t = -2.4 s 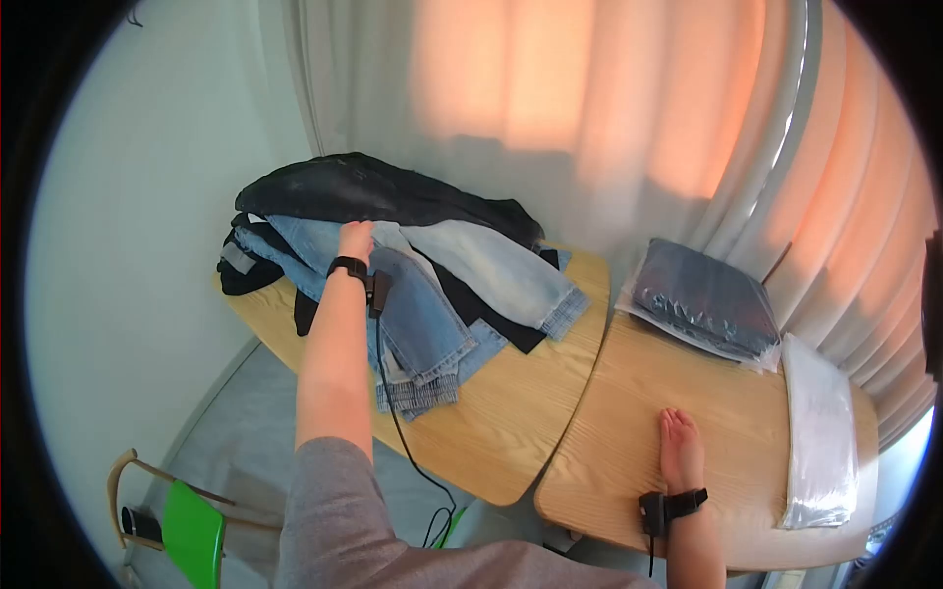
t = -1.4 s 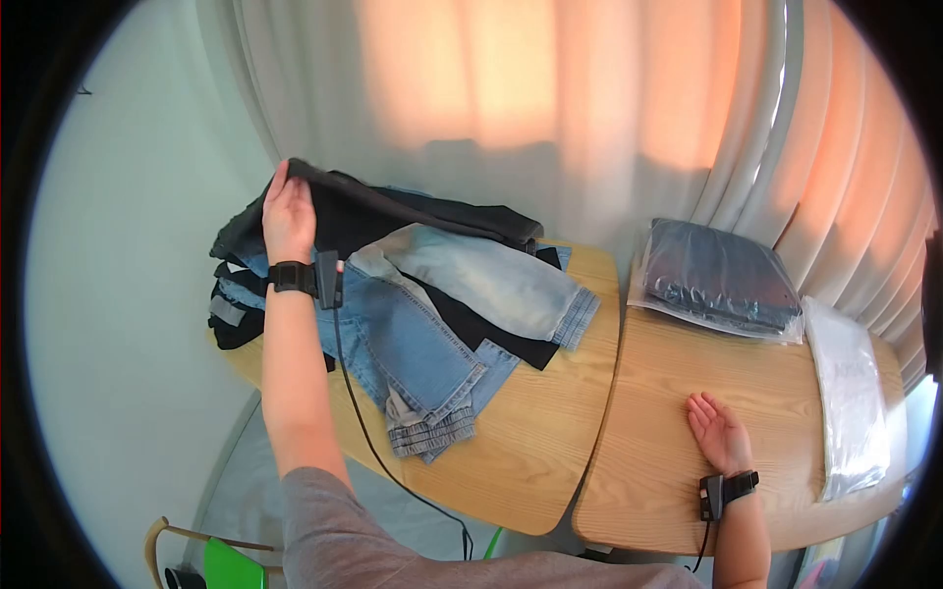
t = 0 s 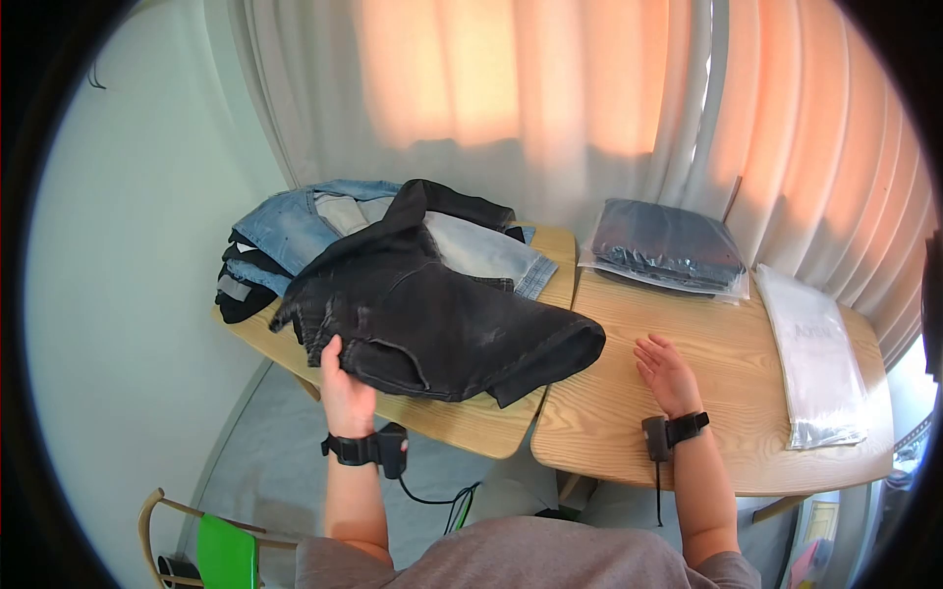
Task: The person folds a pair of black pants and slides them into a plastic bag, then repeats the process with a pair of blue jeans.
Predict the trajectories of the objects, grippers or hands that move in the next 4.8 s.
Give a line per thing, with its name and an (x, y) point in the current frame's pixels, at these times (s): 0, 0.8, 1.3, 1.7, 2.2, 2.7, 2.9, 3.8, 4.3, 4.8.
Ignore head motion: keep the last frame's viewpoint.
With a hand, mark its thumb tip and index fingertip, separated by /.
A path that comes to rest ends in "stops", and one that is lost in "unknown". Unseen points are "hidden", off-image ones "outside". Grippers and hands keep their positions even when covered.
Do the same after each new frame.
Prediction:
black denim pants: (435, 317) (496, 359) (561, 414) (710, 449) hidden hidden hidden (810, 588) (832, 569) hidden
left hand: (336, 338)/(350, 319) (541, 485)/(557, 408) (444, 480)/(477, 451) (597, 474)/(633, 462) unknown
right hand: (659, 349)/(651, 337) (539, 445)/(530, 421) (699, 353)/(674, 335) (856, 434)/(847, 417) unknown

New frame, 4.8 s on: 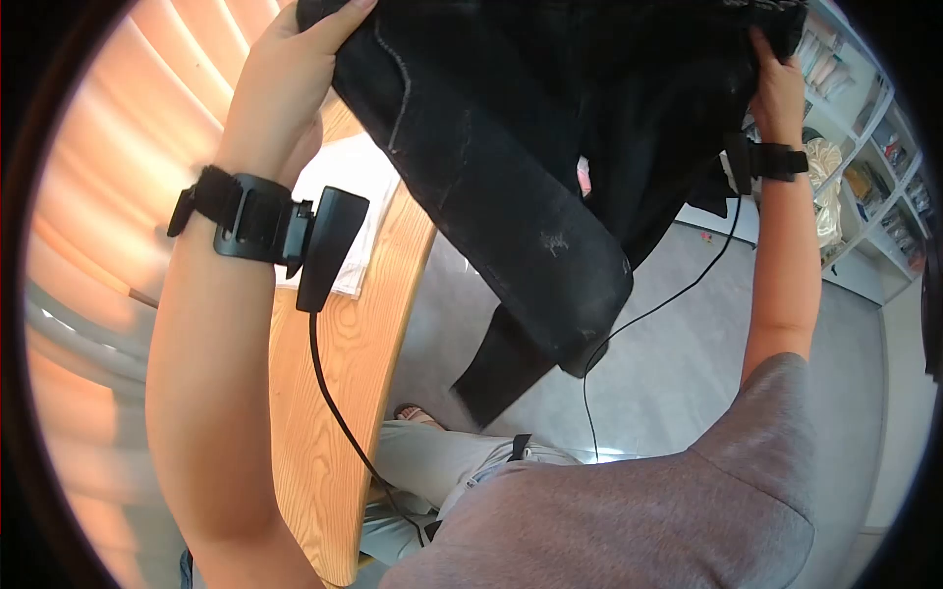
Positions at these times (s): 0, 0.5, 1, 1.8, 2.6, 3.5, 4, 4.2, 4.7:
black denim pants: (553, 162) (526, 210) (518, 242) (507, 274) (483, 202) (486, 272) (485, 283) (482, 276) (287, 309)
left hand: (364, 1)/outside (382, 104)/(387, 94) (384, 188)/(385, 167) (378, 258)/(373, 224) (506, 212)/(479, 226) (468, 269)/(450, 189) (460, 224)/(446, 186) (448, 210)/(439, 163) (77, 420)/(53, 378)
right hand: (755, 34)/(747, 24) (714, 137)/(708, 101) (656, 182)/(659, 145) (672, 214)/(683, 193) (517, 215)/(525, 201) (508, 296)/(507, 228) (548, 272)/(553, 216) (545, 301)/(555, 256) (544, 319)/(551, 292)

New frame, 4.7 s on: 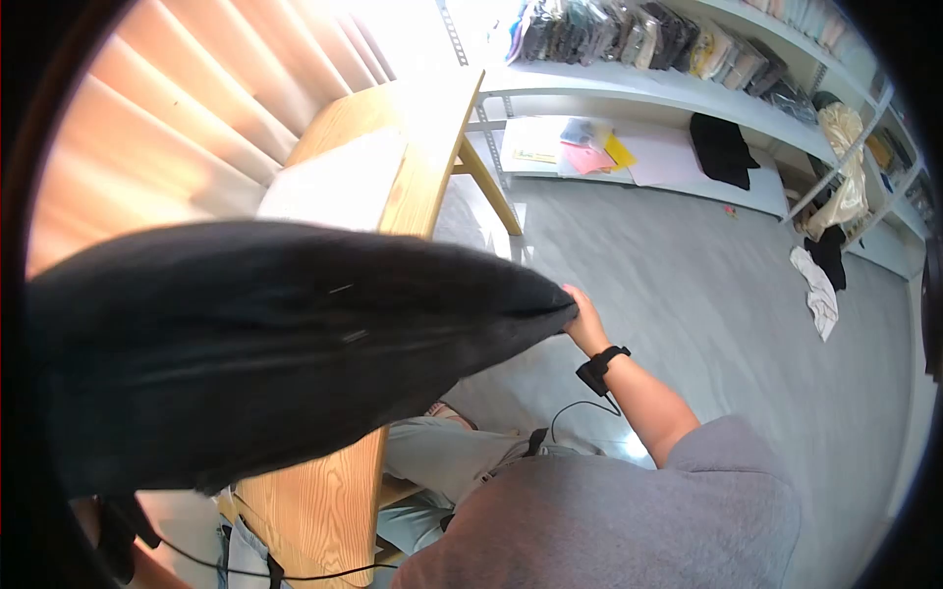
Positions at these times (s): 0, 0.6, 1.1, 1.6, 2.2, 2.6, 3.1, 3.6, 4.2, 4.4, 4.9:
black denim pants: (280, 346) (307, 491) (300, 470) (316, 459) (291, 484) (296, 499) (278, 525) (300, 511) (303, 527) (303, 523) (296, 514)
left hand: (109, 464)/(82, 431) outside outside outside outside (249, 567)/(243, 560) (287, 573)/(267, 555) (360, 567)/(329, 552) outside/(324, 583) outside outside
right hand: (554, 319)/(560, 291) (526, 229)/(512, 214) (283, 287)/(261, 279) (351, 210)/(376, 192) (343, 152)/(364, 140) (270, 334)/(268, 323) (302, 497)/(281, 500) (356, 541)/(334, 544) (354, 510)/(330, 518) (349, 512)/(331, 516) (311, 501)/(321, 485)

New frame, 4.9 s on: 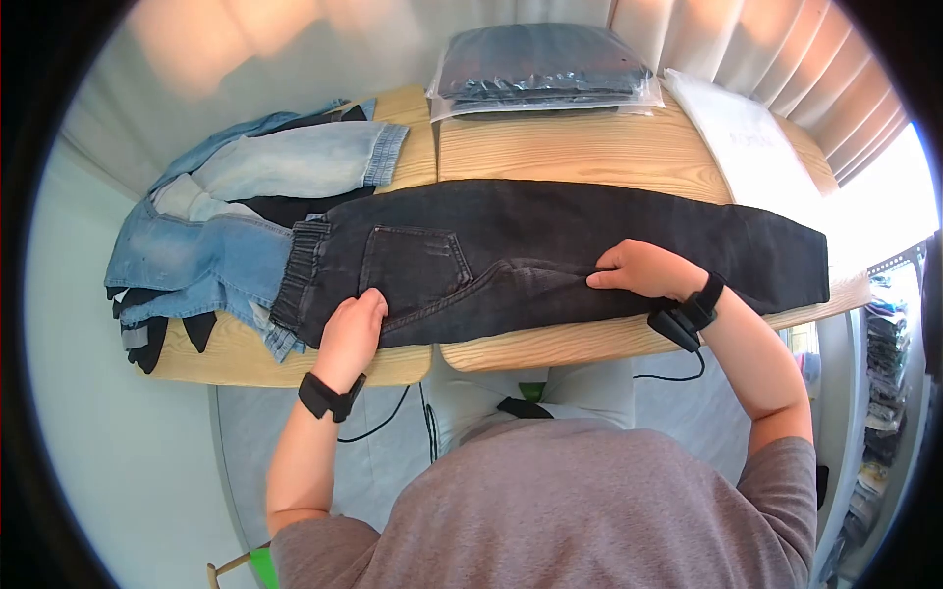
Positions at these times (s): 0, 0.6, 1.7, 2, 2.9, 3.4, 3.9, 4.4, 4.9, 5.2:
black denim pants: (538, 250) (549, 251) (500, 256) (516, 252) (602, 256) (611, 278) (630, 278) (650, 269) (635, 272) (641, 269)
left hand: (384, 308)/(384, 307) (521, 334)/(522, 284) (328, 341)/(338, 314) (326, 317)/(338, 306) (529, 340)/(529, 280) (498, 385)/(526, 369) stops
right hand: (591, 281)/(602, 282) (643, 311)/(650, 297) (568, 321)/(558, 293) (577, 321)/(570, 294) (665, 336)/(676, 322) (713, 345)/(711, 328) (812, 300)/(806, 303) (854, 243)/(848, 239) (818, 281)/(819, 290) (828, 260)/(824, 262)

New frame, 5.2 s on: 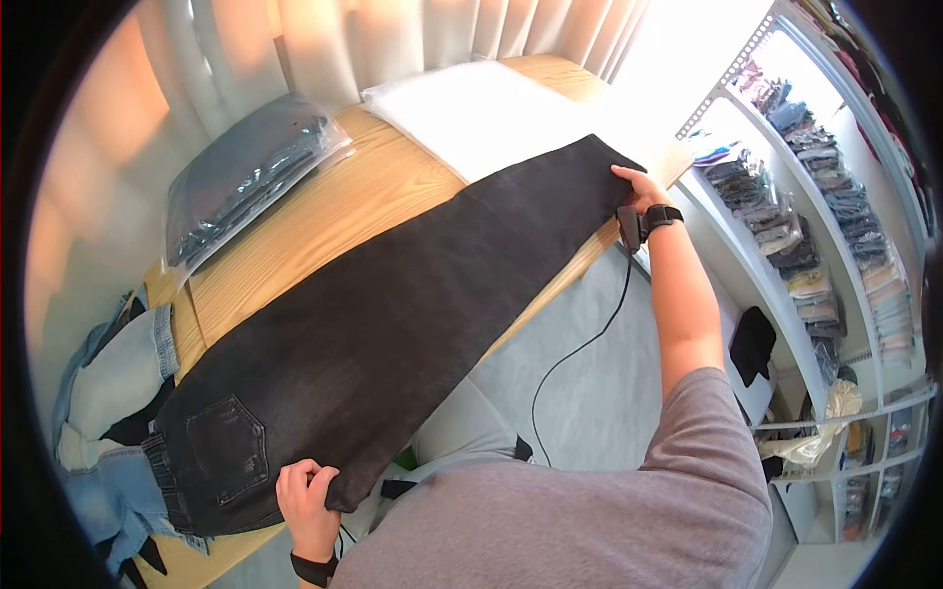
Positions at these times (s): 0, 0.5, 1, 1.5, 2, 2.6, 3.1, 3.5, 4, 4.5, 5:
black denim pants: (383, 324) (390, 311) (334, 365) (314, 381) (309, 366) (314, 355) (385, 314) (386, 306) (368, 318) (325, 353) (325, 353)
left hand: (332, 491)/(332, 474) (338, 489)/(342, 465) (321, 500)/(322, 471) (268, 510)/(261, 492) (254, 474)/(246, 476) (331, 439)/(317, 399) (334, 444)/(322, 401) unknown
right hand: (610, 162)/(608, 166) (639, 119)/(635, 120) (434, 425)/(396, 409) (435, 401)/(397, 390) (385, 347)/(394, 340) (420, 337)/(439, 325) (616, 201)/(624, 206) (616, 164)/(611, 169) (613, 130)/(593, 125) (378, 376)/(339, 350) (367, 397)/(327, 368)

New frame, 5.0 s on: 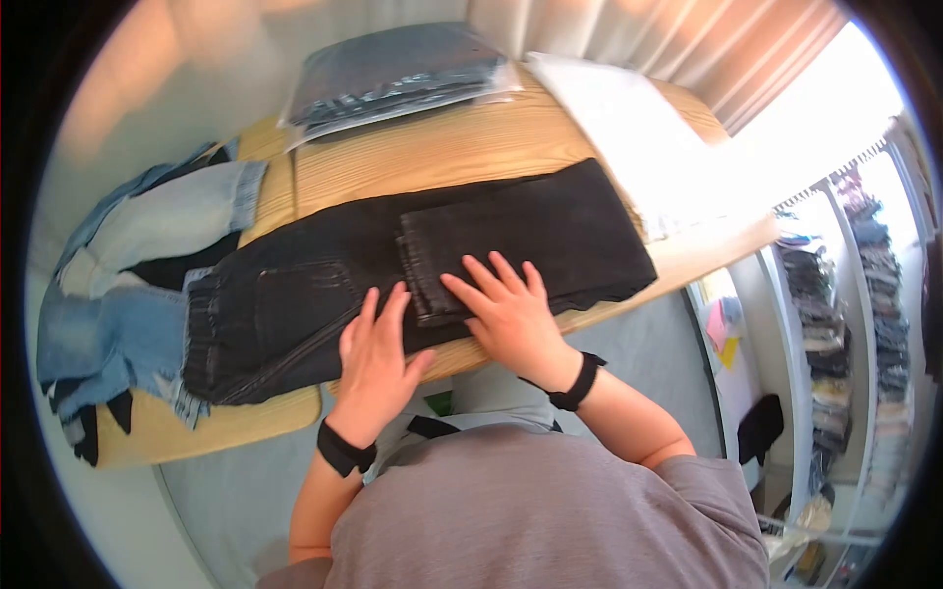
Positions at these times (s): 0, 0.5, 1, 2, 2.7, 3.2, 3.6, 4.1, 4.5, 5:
black denim pants: (420, 272) (420, 272) (420, 272) (392, 259) (508, 244) (511, 239) (520, 234) (494, 245) (493, 247) (485, 245)
left hand: (427, 356)/(412, 303) (429, 359)/(431, 302) (425, 361)/(425, 304) (214, 222)/(231, 197) (436, 337)/(433, 253) (432, 312)/(473, 253) (433, 311)/(476, 253) (383, 320)/(424, 259) (452, 387)/(474, 340) (453, 378)/(451, 330)
right hand: (474, 321)/(453, 276) (591, 270)/(585, 234) (456, 340)/(435, 298) (445, 328)/(429, 295) (457, 336)/(446, 311) (461, 319)/(457, 287) (489, 310)/(482, 289) (477, 309)/(471, 281) (495, 327)/(489, 308) (580, 300)/(582, 299)

